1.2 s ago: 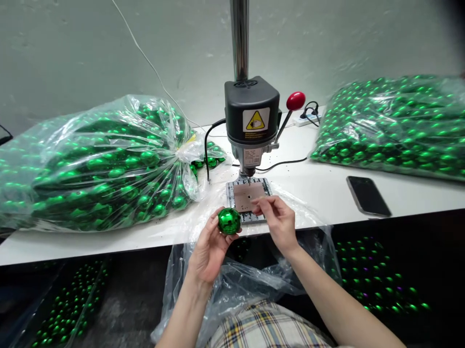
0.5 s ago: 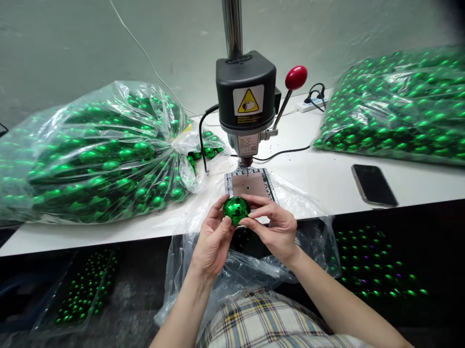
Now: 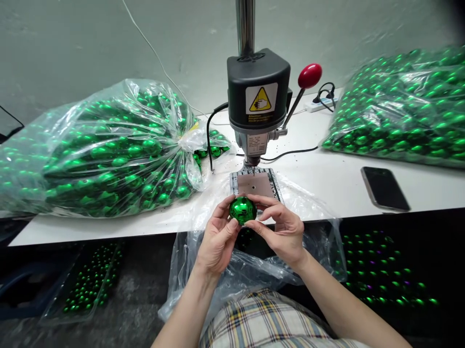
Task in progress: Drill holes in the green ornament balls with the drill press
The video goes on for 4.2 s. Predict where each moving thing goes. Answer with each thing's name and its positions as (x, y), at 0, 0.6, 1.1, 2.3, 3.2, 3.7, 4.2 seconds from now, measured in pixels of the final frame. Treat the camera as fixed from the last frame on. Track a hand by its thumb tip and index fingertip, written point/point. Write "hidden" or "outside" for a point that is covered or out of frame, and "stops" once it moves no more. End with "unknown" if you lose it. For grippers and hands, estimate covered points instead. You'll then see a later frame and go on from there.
green ornament ball: (242, 211) (244, 210) (245, 210) (257, 247) hidden hidden hidden
left hand: (241, 218)/(234, 197) (240, 215)/(234, 197) (236, 209)/(235, 196) (237, 239)/(235, 232) (219, 195)/(220, 190) (207, 155)/(212, 150) unknown
right hand: (248, 225)/(259, 224) (259, 202)/(263, 201) (241, 220)/(249, 198) (281, 217)/(277, 213) (309, 181)/(310, 174) (305, 192)/(301, 189) (307, 190)/(301, 188)

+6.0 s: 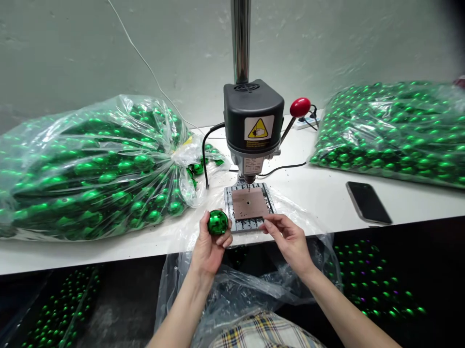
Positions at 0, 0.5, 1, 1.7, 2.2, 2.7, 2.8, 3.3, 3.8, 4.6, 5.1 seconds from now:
green ornament ball: (218, 223) (241, 251) (209, 213) (219, 209) (232, 204) (239, 200) (234, 199) (222, 202) (221, 203) (229, 190) (240, 193)
left hand: (217, 210)/(223, 214) (233, 235)/(241, 240) (210, 211)/(208, 200) (223, 211)/(214, 202) (241, 208)/(228, 196) (247, 202)/(237, 192) (243, 203)/(231, 193) (216, 196)/(221, 196) (225, 201)/(223, 199) (231, 188)/(224, 185) (248, 199)/(236, 188)
right hand: (265, 223)/(263, 220) (238, 256)/(234, 233) (309, 177)/(304, 171) (274, 100)/(262, 114) (300, 74)/(277, 99) (300, 61)/(287, 89) (301, 59)/(288, 87) (297, 73)/(287, 88) (299, 69)/(289, 89) (298, 71)/(288, 89) (305, 65)/(293, 83)

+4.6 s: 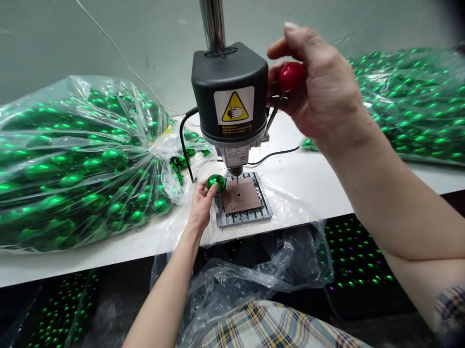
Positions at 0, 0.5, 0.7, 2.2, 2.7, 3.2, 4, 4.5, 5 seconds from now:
green ornament ball: (216, 185) (228, 187) (230, 187) (126, 203) (130, 204) (191, 203) (223, 188) (229, 185) (226, 193)
left hand: (217, 183)/(211, 179) (236, 193)/(224, 181) (236, 190)/(225, 180) (137, 196)/(119, 194) (145, 198)/(125, 195) (200, 206)/(188, 194) (226, 188)/(221, 180) (232, 188)/(223, 179) (230, 196)/(221, 184)
right hand: (284, 26)/(272, 54) (293, 17)/(278, 44) (290, 19)/(278, 45) unknown

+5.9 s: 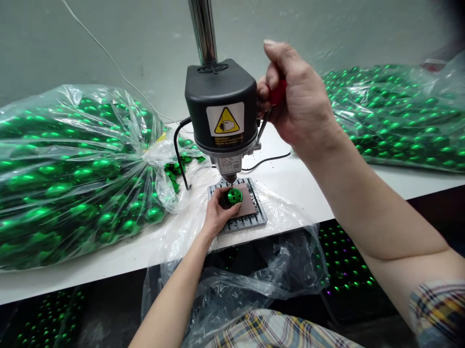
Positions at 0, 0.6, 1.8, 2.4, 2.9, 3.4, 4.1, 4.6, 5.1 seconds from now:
green ornament ball: (233, 198) (234, 198) (233, 198) (232, 226) hidden hidden hidden hidden hidden
green ornament ball: hidden hidden hidden hidden hidden (175, 167) (203, 203) (222, 195) (233, 197)
drill press lever with red knob: (276, 96) (275, 117) (277, 178) (279, 120) (272, 120) (271, 116) (273, 119) (283, 113) (283, 115)
left hand: (241, 203)/(231, 190) (242, 203)/(231, 191) (242, 204)/(231, 191) (240, 232)/(232, 216) (173, 206)/(180, 205) (184, 170)/(182, 162) (199, 198)/(199, 191) (228, 196)/(218, 187) (239, 203)/(230, 188)
right hand: (263, 40)/(272, 79) (266, 41)/(289, 115) (265, 183)/(286, 197) (266, 65)/(285, 112) (271, 73)/(283, 116) (269, 66)/(283, 116) (282, 32)/(284, 115) (310, 21)/(284, 115) (322, 4)/(284, 113)

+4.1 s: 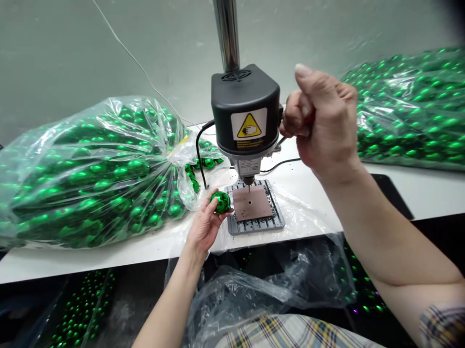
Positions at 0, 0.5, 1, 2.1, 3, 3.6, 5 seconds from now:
green ornament ball: (221, 202) (239, 195) (250, 197) (250, 198) (250, 198) hidden hidden
drill press lever with red knob: (296, 122) (308, 115) (308, 118) (305, 160) (304, 125) (299, 119) (299, 117)
left hand: (218, 197)/(218, 191) (245, 197)/(235, 187) (255, 204)/(247, 189) (258, 203)/(248, 189) (257, 200)/(245, 189) (204, 185)/(205, 184) (227, 199)/(223, 190)
right hand: (310, 38)/(309, 116) (341, 26)/(308, 117) (355, 9)/(309, 115) (295, 144)/(317, 175) (284, 84)/(308, 130) (278, 75)/(307, 115) (287, 70)/(309, 115)

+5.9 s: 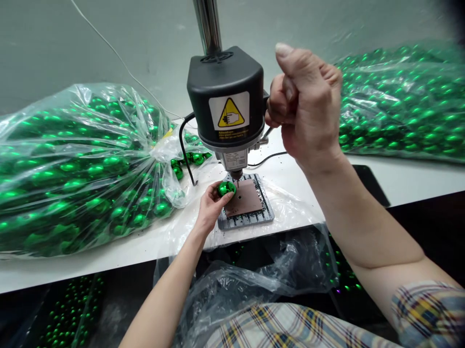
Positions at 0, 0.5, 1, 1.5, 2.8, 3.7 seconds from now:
green ornament ball: (226, 190) (238, 193) (240, 194) (240, 193) (232, 209) hidden
drill press lever with red knob: (287, 104) (287, 104) (290, 122) (291, 163) (287, 108) (282, 107)
left hand: (233, 193)/(224, 182) (244, 199)/(235, 183) (246, 200)/(237, 183) (247, 200)/(238, 184) (241, 216)/(229, 202) (181, 178)/(186, 173)
right hand: (294, 3)/(295, 96) outside/(296, 99) (278, 66)/(297, 129) (276, 159)/(301, 180) (273, 66)/(296, 100) (266, 64)/(291, 106)

